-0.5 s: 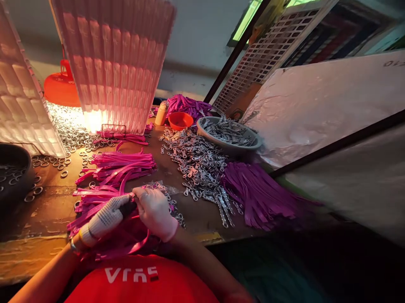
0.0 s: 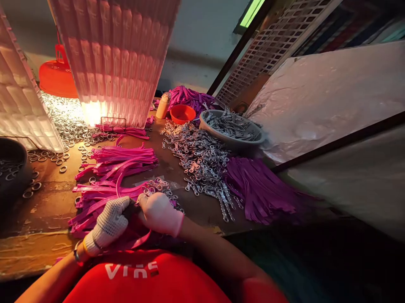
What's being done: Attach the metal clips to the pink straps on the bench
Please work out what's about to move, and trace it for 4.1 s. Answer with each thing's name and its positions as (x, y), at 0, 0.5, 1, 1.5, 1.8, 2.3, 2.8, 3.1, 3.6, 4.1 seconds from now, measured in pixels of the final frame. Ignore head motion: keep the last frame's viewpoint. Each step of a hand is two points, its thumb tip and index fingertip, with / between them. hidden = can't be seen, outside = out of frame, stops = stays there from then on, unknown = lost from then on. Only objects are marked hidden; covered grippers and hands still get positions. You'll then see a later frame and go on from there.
pink strap: (140, 236) (130, 191) hidden hidden hidden hidden hidden hidden hidden hidden
pink strap: hidden hidden hidden hidden hidden hidden hidden hidden (144, 230) (117, 207)
metal clip: (137, 205) (163, 186) hidden hidden hidden hidden hidden hidden hidden hidden
metal clip: hidden hidden hidden (136, 201) (126, 207) (129, 203) (140, 191) (136, 192) (149, 184) (117, 219)
right hand: (138, 209)/(143, 206) (168, 182)/(172, 183) (194, 164)/(192, 163) (145, 200)/(138, 191) (133, 207)/(126, 202) (131, 201)/(129, 204) (140, 191)/(138, 186) (138, 195)/(136, 189) (140, 188)/(135, 189) (117, 222)/(116, 232)

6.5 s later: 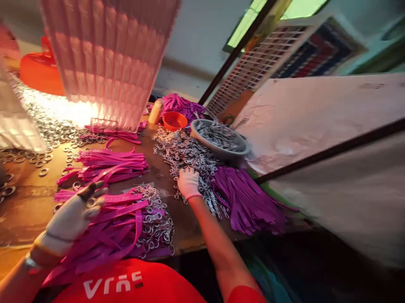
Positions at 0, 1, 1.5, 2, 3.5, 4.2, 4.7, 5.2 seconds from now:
pink strap: hidden hidden hidden hidden (137, 231) (123, 228) (118, 235) (110, 251)
metal clip: hidden (108, 224) (114, 227) (115, 218) (124, 176) (121, 199) (121, 203) (118, 212)
right hand: (178, 176)/(180, 174) (116, 224)/(107, 219) (118, 225)/(123, 237) (115, 221)/(117, 226) (130, 184)/(123, 176) (128, 201)/(122, 199) (121, 211)/(118, 194) (121, 216)/(124, 213)

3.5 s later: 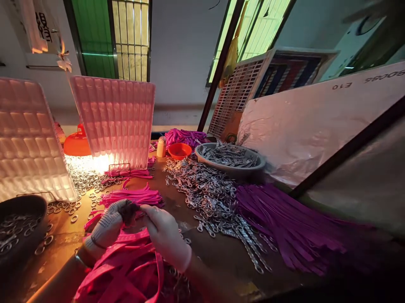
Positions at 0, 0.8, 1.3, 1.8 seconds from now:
pink strap: (157, 265) (146, 267) (142, 276) (137, 297)
metal clip: (139, 210) (141, 235) (142, 240) (140, 250)
left hand: (133, 211)/(134, 215) (136, 242)/(141, 246) (134, 248)/(138, 253) (132, 258)/(135, 266)
right hand: (145, 217)/(138, 210) (147, 236)/(141, 234) (142, 248)/(138, 230) (143, 254)/(146, 252)

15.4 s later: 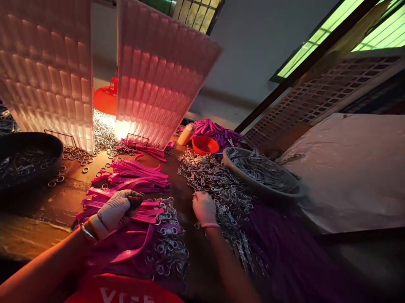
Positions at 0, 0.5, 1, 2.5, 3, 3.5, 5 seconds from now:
metal clip: hidden (150, 199) (143, 209) (167, 202) (152, 221) (164, 214) (141, 213)
left hand: (146, 199)/(137, 204) (149, 208)/(142, 218) (142, 212)/(138, 217) (165, 175)/(164, 170) (167, 175)/(168, 171) unknown
right hand: (195, 196)/(193, 196) (151, 204)/(143, 192) (145, 213)/(144, 217) (169, 202)/(163, 197) (154, 224)/(147, 227) (166, 217)/(159, 207) (140, 218)/(144, 214)

